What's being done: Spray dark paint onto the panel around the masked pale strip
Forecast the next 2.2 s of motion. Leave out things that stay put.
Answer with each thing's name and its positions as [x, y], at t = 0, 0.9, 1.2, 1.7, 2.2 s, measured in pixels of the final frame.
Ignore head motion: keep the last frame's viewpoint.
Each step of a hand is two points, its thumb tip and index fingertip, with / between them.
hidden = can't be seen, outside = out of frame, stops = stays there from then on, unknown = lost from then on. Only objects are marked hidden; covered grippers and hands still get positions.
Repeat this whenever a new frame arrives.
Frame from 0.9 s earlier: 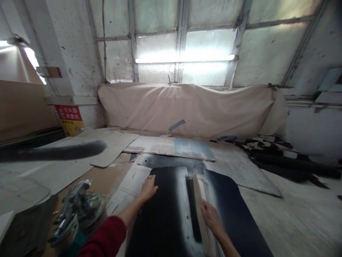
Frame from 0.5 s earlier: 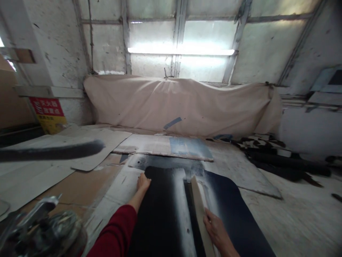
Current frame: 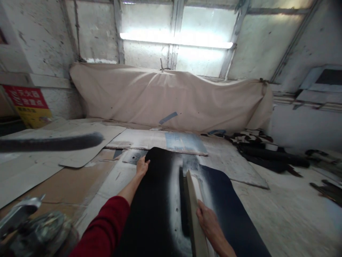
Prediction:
black panel with whitish sprayed edge: [156, 201] [153, 209] [148, 220] stops
left hand: [151, 159]/[149, 157] [162, 229]/[153, 205] [159, 234]/[151, 209] unknown
right hand: [199, 209]/[194, 205] [193, 207]/[189, 203] [187, 207]/[186, 205] [181, 210]/[184, 201] [180, 210]/[183, 201]

